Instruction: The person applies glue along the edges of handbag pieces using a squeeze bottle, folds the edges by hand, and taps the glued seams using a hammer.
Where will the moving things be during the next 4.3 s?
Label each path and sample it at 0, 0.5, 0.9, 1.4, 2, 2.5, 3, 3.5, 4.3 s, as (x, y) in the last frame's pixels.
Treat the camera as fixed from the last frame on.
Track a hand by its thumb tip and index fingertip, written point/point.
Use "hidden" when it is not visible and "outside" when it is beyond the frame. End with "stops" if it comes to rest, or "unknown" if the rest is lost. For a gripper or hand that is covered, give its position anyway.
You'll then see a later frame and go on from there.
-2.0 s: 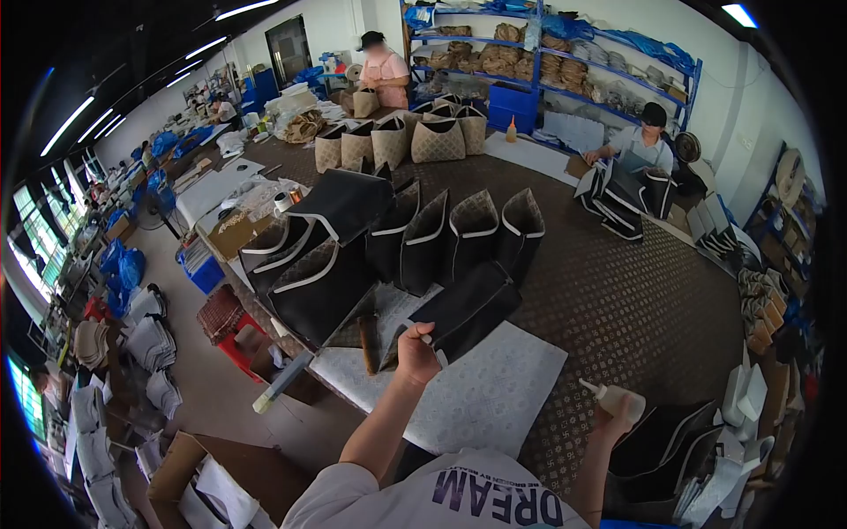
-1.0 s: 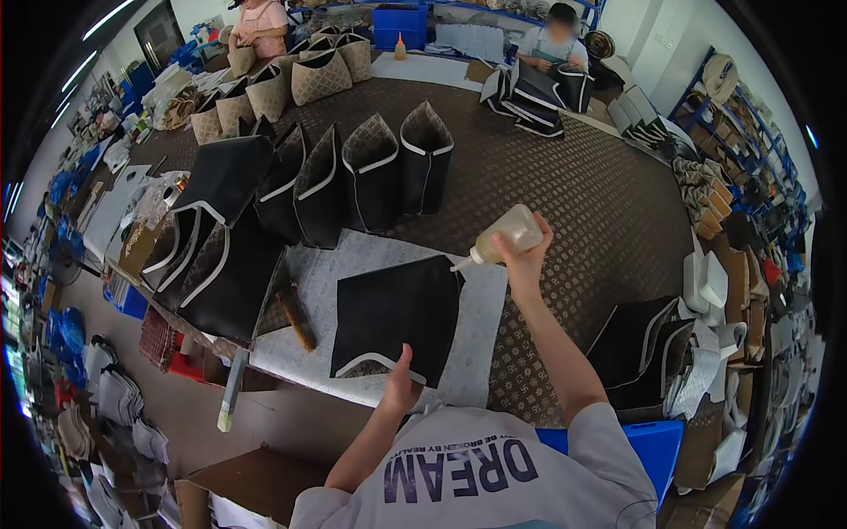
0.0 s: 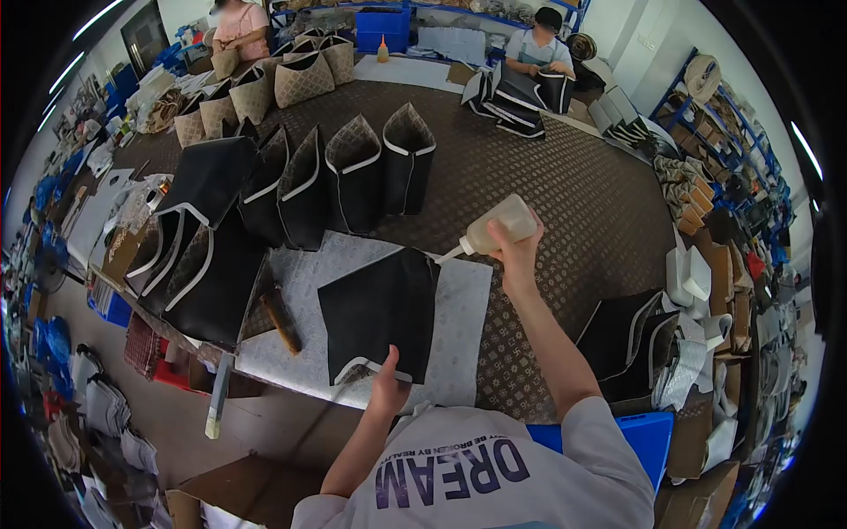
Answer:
translucent glue squeeze bottle: (499, 226) (483, 224) (470, 221) (486, 244) (494, 298) (538, 273) (507, 211) (486, 209) (484, 270)
black handbag shell with white trim: (380, 315) (381, 317) (382, 318) (382, 315) (385, 306) (384, 285) (404, 335) (396, 340) (399, 318)
left hand: (396, 355)/(402, 344) (393, 345)/(410, 343) (395, 346)/(414, 346) (393, 341)/(413, 338) (398, 325)/(422, 319) (405, 334)/(382, 288) (399, 264)/(397, 257) (397, 270)/(396, 265) (391, 247)/(390, 243)
right hand: (492, 222)/(524, 211) (471, 222)/(509, 204) (455, 223)/(495, 199) (476, 234)/(506, 230) (488, 290)/(519, 277) (549, 265)/(541, 255) (501, 209)/(534, 188) (475, 208)/(515, 183) (466, 279)/(506, 235)

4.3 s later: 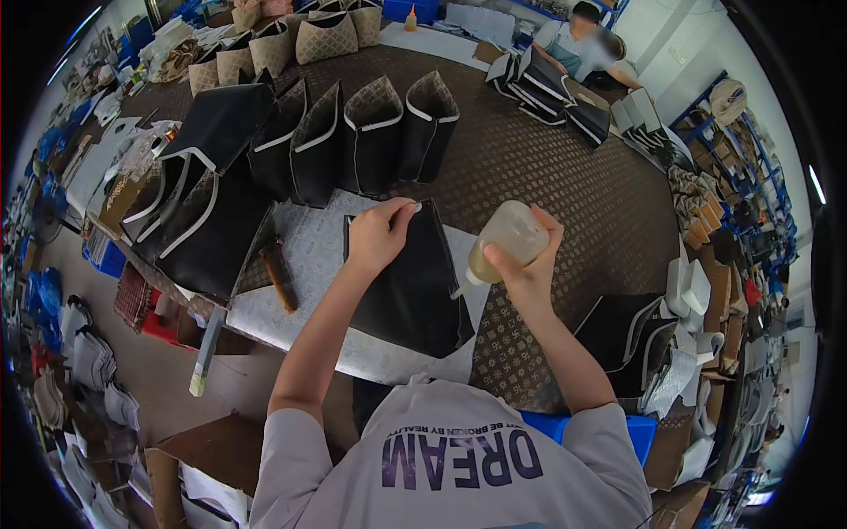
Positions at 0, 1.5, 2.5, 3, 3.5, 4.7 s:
translucent glue squeeze bottle: (508, 242) (619, 287) (511, 196) (493, 191) (503, 213) (559, 217)
black handbag shell with white trim: (410, 283) (434, 265) (391, 272) (390, 274) (390, 271) (400, 239)
left hand: (411, 207)/(410, 204) (399, 216)/(409, 228) (401, 308)/(414, 307) (403, 306)/(413, 318) (406, 298)/(420, 310) (389, 250)/(386, 216)
right hand: (489, 249)/(533, 210) (622, 277)/(620, 275) (501, 192)/(537, 181) (477, 191)/(517, 173) (493, 203)/(524, 198) (573, 209)/(568, 196)

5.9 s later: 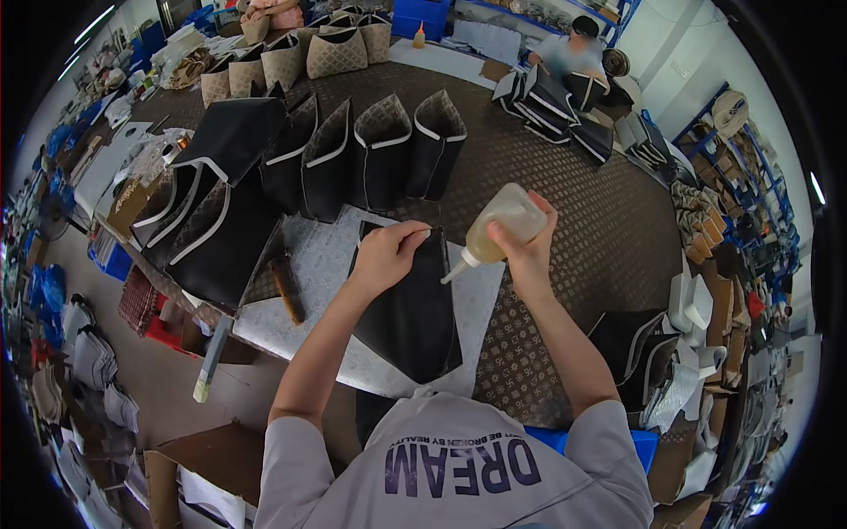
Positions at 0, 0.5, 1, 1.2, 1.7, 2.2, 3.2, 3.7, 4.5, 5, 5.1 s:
translucent glue squeeze bottle: (506, 224) (513, 273) (513, 305) (568, 328) (555, 425) (543, 435) (590, 378) (540, 259) (467, 237) (464, 233) (460, 228)
black handbag shell with white trim: (410, 307) (412, 290) (417, 282) (447, 274) (481, 165) stops
black handbag shell with white trim: (622, 348) (622, 348) (622, 348) (622, 348) (622, 348) (622, 348) (511, 299) (444, 286) (381, 315) (366, 317) (366, 315)
left hand: (421, 236)/(425, 228) (420, 216)/(420, 211) (435, 207)/(436, 202) (492, 205)/(492, 202) (483, 133)/(484, 133) (643, 356)/(648, 350) (487, 260)/(498, 273) (368, 305)/(412, 281) (380, 296)/(417, 272) (352, 307)/(388, 281) (353, 308)/(387, 282)
right hand: (492, 224)/(530, 195) (495, 281)/(539, 246) (491, 322)/(534, 279) (574, 322)/(576, 315) (572, 422)/(559, 416) (557, 435)/(545, 434) (607, 381)/(594, 369) (552, 253)/(540, 248) (469, 228)/(495, 236) (480, 227)/(473, 222) (478, 223)/(466, 218)

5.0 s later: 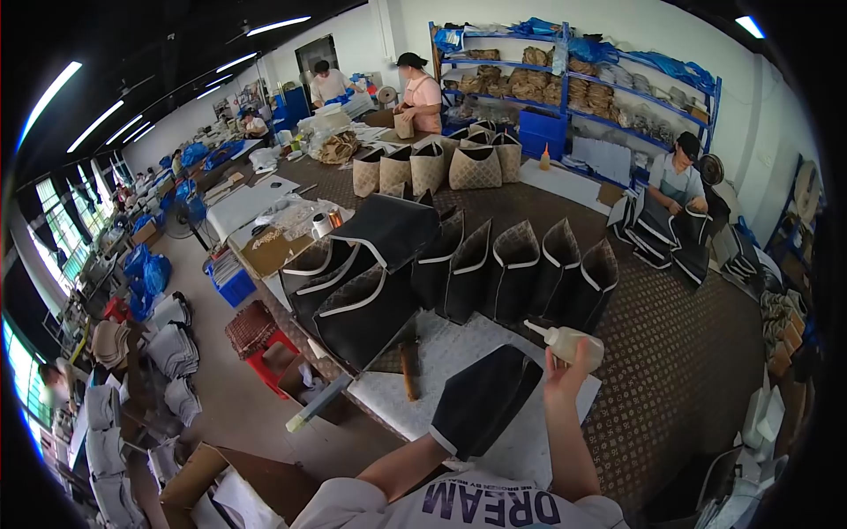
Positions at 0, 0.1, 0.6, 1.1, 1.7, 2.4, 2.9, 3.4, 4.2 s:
translucent glue squeeze bottle: (573, 346) (571, 342) (553, 357) (542, 342) (606, 346) (606, 328) (596, 331) (590, 335) (593, 376)
black handbag shell with white trim: (484, 401) (485, 399) (481, 399) (473, 388) (468, 357) (493, 387) (494, 393) (495, 399) (498, 380)
left hand: (484, 385)/(512, 374) (484, 386)/(511, 374) (485, 386)/(510, 374) (474, 384)/(500, 372) (440, 329)/(465, 323) (500, 407)/(505, 412) (509, 413)/(508, 424) (514, 419)/(515, 427) (506, 398)/(519, 402)
right hand: (586, 342)/(581, 339) (585, 339)/(576, 335) (567, 355)/(564, 349) (556, 338)/(548, 331) (611, 341)/(624, 338) (596, 326)/(629, 314) (585, 329)/(618, 317) (579, 334)/(608, 317) (593, 365)/(606, 369)

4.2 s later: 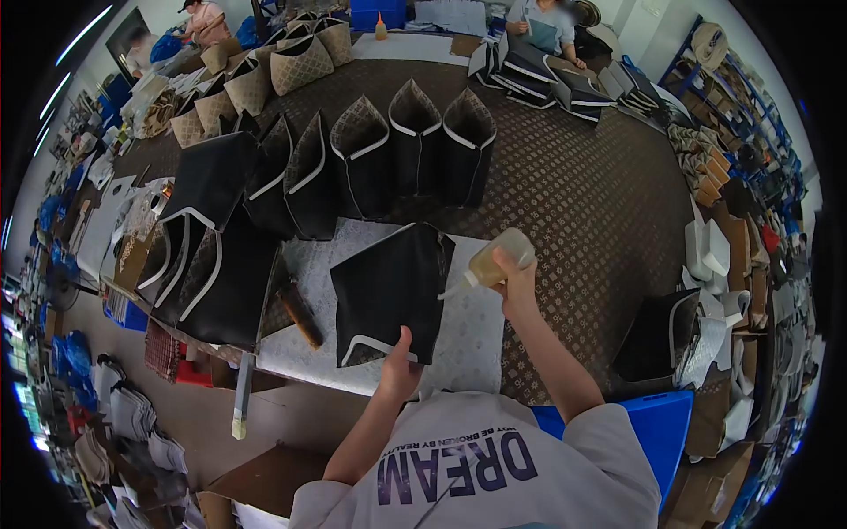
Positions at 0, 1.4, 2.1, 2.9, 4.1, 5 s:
translucent glue squeeze bottle: (500, 259) (530, 273) (569, 213) (534, 198) (502, 189) (491, 270)
black handbag shell with white trim: (390, 294) (384, 279) (399, 315) (406, 324) (410, 326) (416, 298)
left hand: (401, 326)/(421, 321) (438, 320)/(423, 289) (393, 249)/(393, 234) (402, 242)/(400, 238) (417, 245)/(416, 246) (407, 217)/(405, 221)
right hand: (495, 249)/(514, 244) (537, 268)/(541, 250) (579, 208)/(586, 192) (540, 194)/(563, 172) (497, 192)/(540, 157) (468, 288)/(512, 232)

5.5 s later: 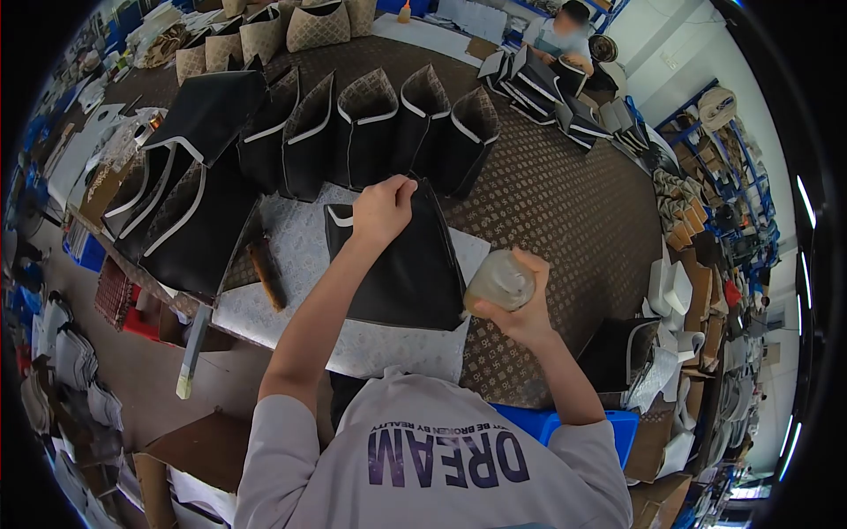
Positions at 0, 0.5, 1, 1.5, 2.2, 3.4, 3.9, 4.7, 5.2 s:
translucent glue squeeze bottle: (500, 283) (521, 188) (552, 247) (599, 315) (592, 297) (505, 193) (508, 216) (506, 228) (501, 232)
black handbag shell with white trim: (401, 264) (405, 284) (399, 267) (431, 264) (401, 257) (387, 263) (390, 258) stops
left hand: (411, 183)/(408, 188) (419, 203)/(416, 202) (404, 186)/(399, 190) (416, 307)/(394, 289) (360, 223)/(373, 223) (379, 292)/(406, 300) (378, 291)/(403, 291) (378, 288)/(393, 283) (378, 288)/(393, 282)
right hand: (478, 304)/(520, 250) (499, 199)/(560, 161) (560, 247)/(568, 224) (612, 306)/(602, 296) (596, 265)/(602, 259) (495, 188)/(533, 178) (507, 204)/(529, 210) (515, 217)/(517, 224) (507, 221)/(514, 229)

